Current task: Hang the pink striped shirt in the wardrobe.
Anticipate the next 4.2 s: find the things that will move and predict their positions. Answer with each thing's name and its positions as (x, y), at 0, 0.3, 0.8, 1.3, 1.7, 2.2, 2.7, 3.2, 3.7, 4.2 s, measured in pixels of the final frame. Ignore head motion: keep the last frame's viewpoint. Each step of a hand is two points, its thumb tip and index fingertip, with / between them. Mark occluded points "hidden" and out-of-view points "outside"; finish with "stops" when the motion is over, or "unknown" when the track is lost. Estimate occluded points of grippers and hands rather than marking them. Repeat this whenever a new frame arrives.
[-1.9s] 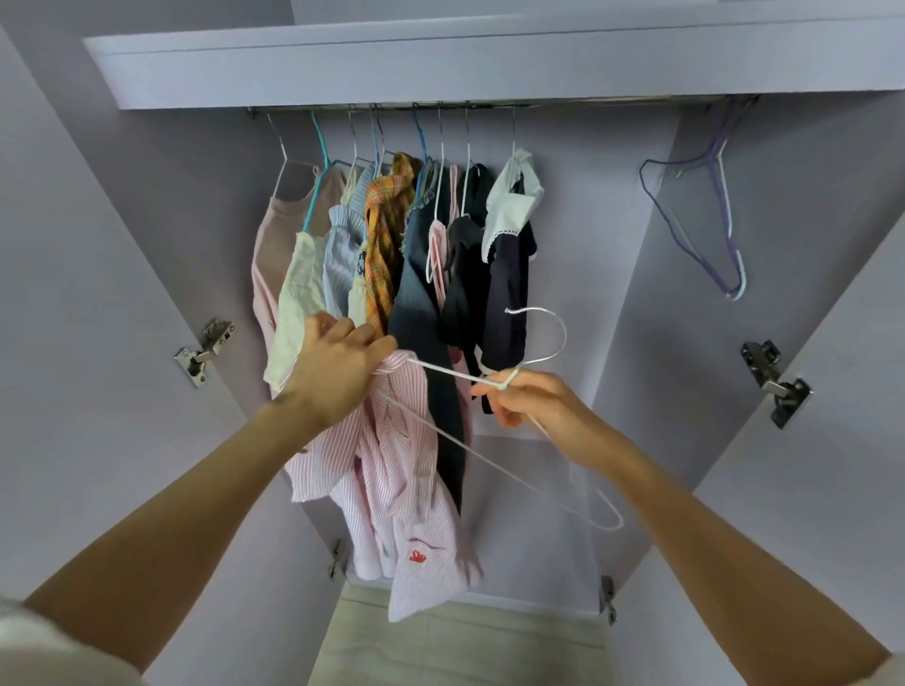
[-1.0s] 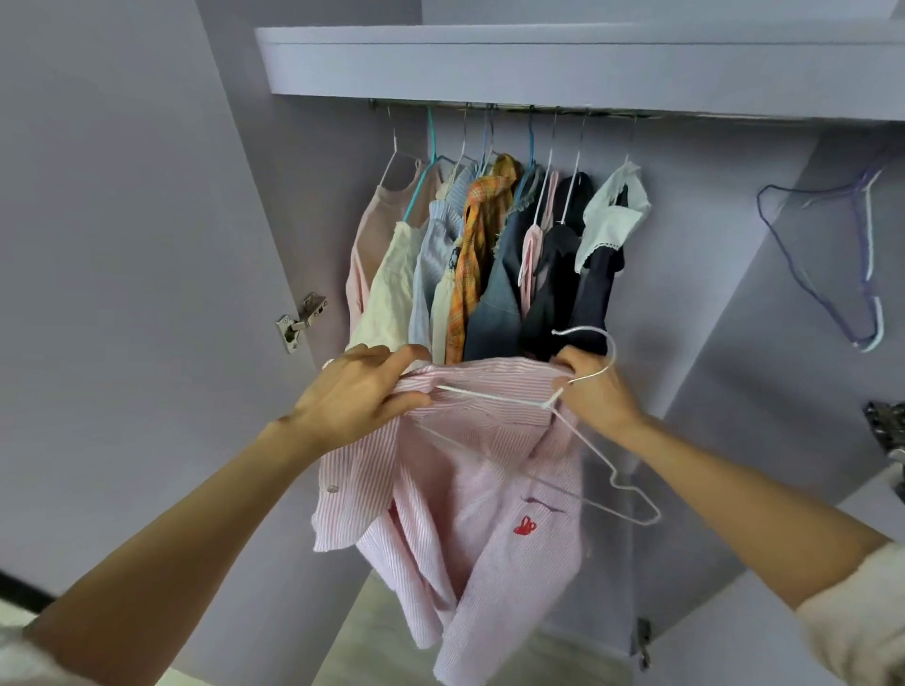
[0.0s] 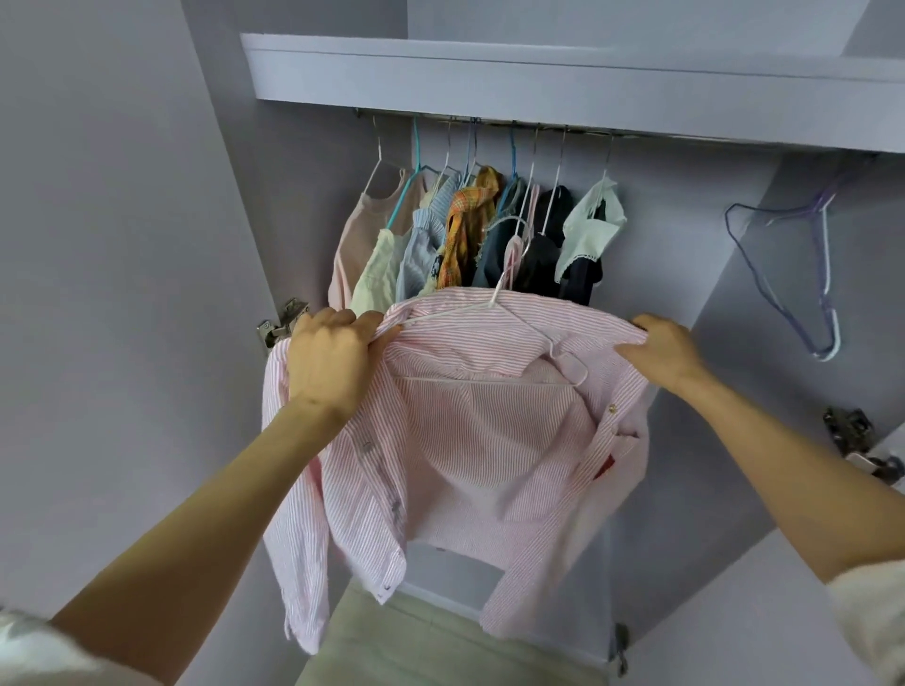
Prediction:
pink striped shirt: (460, 438) (451, 450) (449, 470) (483, 484) (522, 511) (500, 490) (582, 539) (698, 536) (627, 396) (618, 329)
white wire hanger: (488, 332) (480, 330) (505, 371) (505, 354) (529, 392) (531, 378) (613, 435) (738, 354) (689, 234) (643, 186)
left hand: (393, 323)/(369, 328) (390, 318)/(362, 336) (410, 363)/(384, 361) (394, 366)/(395, 357) (470, 383)/(470, 339) (478, 347)/(471, 348) (570, 415)/(551, 423) (590, 343)/(595, 316) (594, 283)/(594, 243) (581, 282)/(586, 248)
right hand: (620, 342)/(621, 335) (560, 447)/(574, 457) (514, 320)/(497, 330) (509, 353)/(494, 370) (525, 344)/(514, 363) (639, 425)/(635, 428) (726, 500)/(741, 530) (772, 472)/(766, 502) (709, 335)/(717, 289) (648, 274)/(653, 233)

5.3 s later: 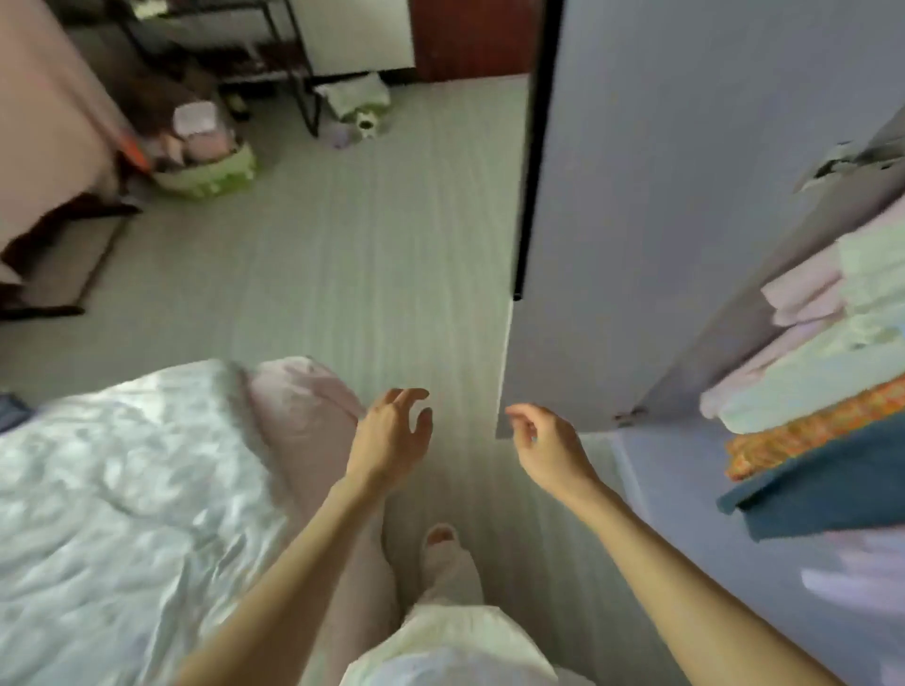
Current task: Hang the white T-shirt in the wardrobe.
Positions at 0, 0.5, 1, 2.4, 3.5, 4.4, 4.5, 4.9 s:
white T-shirt: hidden outside outside (267, 491) (750, 391) outside outside outside
left hand: (426, 407)/(426, 387) outside outside (118, 400)/(141, 392) (763, 319)/(792, 311) outside outside outside
right hand: (518, 423)/(506, 413) outside outside (210, 452)/(203, 457) outside outside outside unknown

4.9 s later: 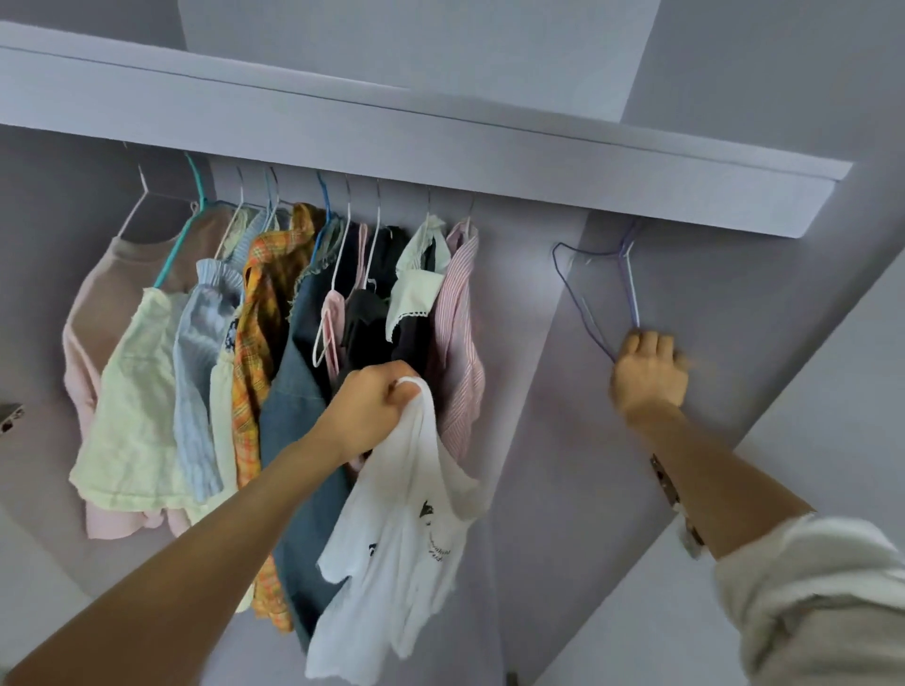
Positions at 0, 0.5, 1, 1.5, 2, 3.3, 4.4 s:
white T-shirt: (396, 530) (411, 512) (433, 522) (385, 566) (334, 673) outside outside
purple hanger: (601, 290) (599, 284) (546, 274) (550, 265) (543, 521) (384, 513) (538, 605)
left hand: (408, 379)/(417, 385) (409, 367)/(419, 376) (416, 383)/(430, 388) (385, 403)/(406, 393) (327, 486)/(349, 493) (253, 515)/(289, 479) (437, 522)/(443, 517)
right hand: (632, 364)/(642, 341) (633, 336)/(637, 329) (589, 330)/(590, 330) (578, 327)/(562, 333) (548, 474)/(537, 498) (411, 446)/(434, 486) outside

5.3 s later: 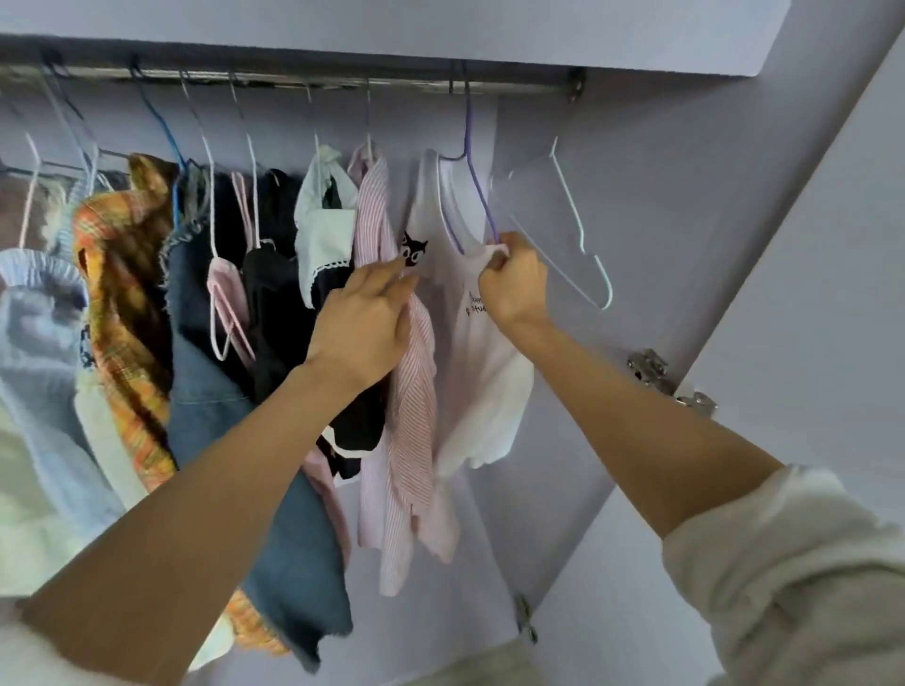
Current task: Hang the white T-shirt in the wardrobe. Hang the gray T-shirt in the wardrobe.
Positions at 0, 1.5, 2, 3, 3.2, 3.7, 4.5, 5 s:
white T-shirt: (474, 339) hidden hidden hidden hidden hidden (437, 327) (437, 327)
purple hanger: (467, 191) hidden hidden hidden hidden hidden (410, 188) (410, 188)
gray T-shirt: hidden hidden hidden hidden hidden hidden outside (432, 498)
right hand: (505, 259)/(492, 247) outside unknown

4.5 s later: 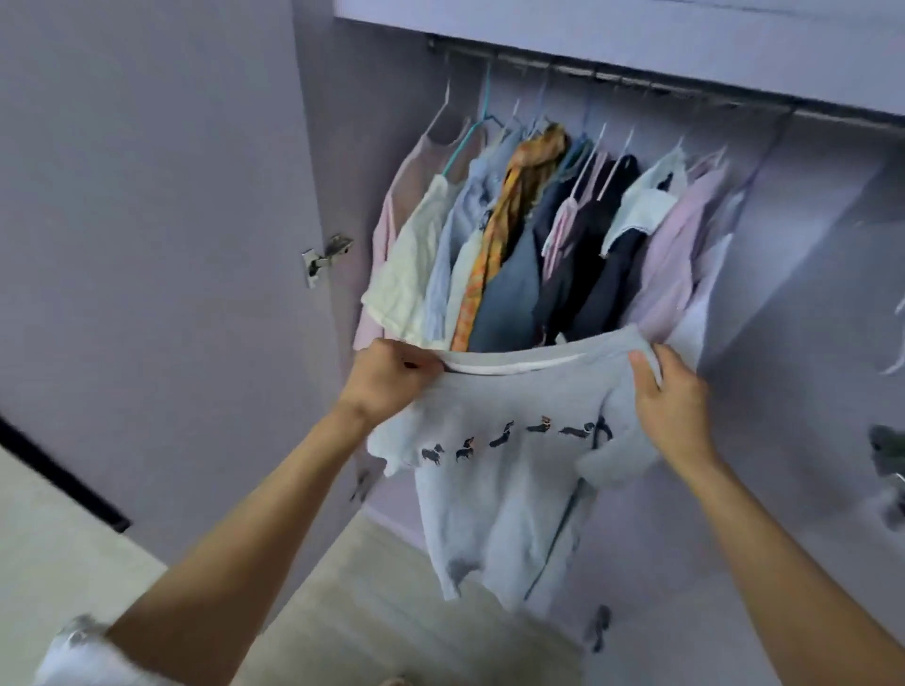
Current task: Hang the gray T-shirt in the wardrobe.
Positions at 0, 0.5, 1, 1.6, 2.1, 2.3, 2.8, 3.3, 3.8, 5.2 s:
gray T-shirt: (509, 460) (638, 396) (643, 329) (640, 368) (552, 452) (538, 468) (569, 423) (551, 409) (532, 413) (698, 600)
pale mint hanger: (896, 332) (896, 332) outside (811, 357) (753, 433) (733, 430) (800, 330) (665, 331) (600, 366) (674, 496)
left hand: (427, 366)/(431, 379) (606, 266)/(623, 263) (662, 230)/(676, 230) (643, 282)/(661, 280) (586, 391)/(583, 387) (567, 402)/(565, 396) (588, 370)/(584, 366) (521, 334)/(520, 327) (457, 300)/(467, 296) (632, 410)/(626, 421)
right hand: (632, 357)/(630, 377) (815, 393)/(809, 373) (884, 312)/(874, 321) (774, 413)/(786, 401) (849, 459)/(796, 455) (849, 479)/(812, 494) (806, 360)/(806, 397) (754, 355)/(751, 383) (665, 343)/(682, 381) (804, 549)/(780, 553)

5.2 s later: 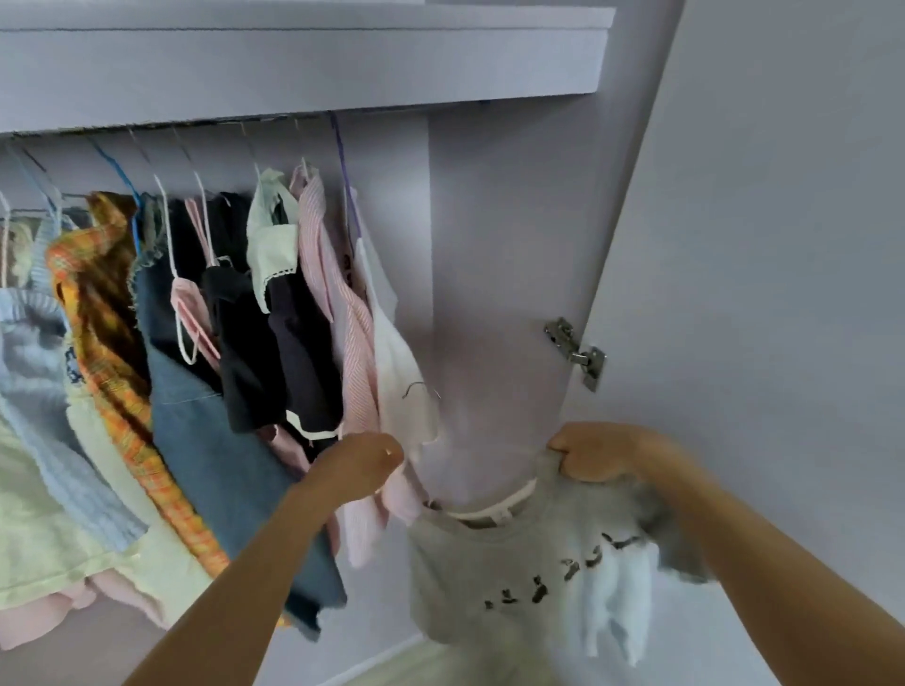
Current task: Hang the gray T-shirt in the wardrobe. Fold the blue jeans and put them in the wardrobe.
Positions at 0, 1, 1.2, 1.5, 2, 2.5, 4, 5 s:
gray T-shirt: (544, 573) (432, 300) (425, 293) (432, 298) (427, 276) (427, 276) hidden hidden
pale mint hanger: (474, 506) (405, 188) (396, 190) (402, 193) (404, 191) hidden hidden hidden
left hand: (394, 449)/(398, 458) (375, 321)/(373, 274) (371, 326)/(368, 276) (382, 326)/(378, 280) (376, 344)/(363, 294) outside unknown
right hand: (564, 458)/(556, 471) (444, 243)/(436, 247) (434, 253)/(432, 249) (445, 260)/(441, 246) (454, 307)/(452, 266) outside unknown

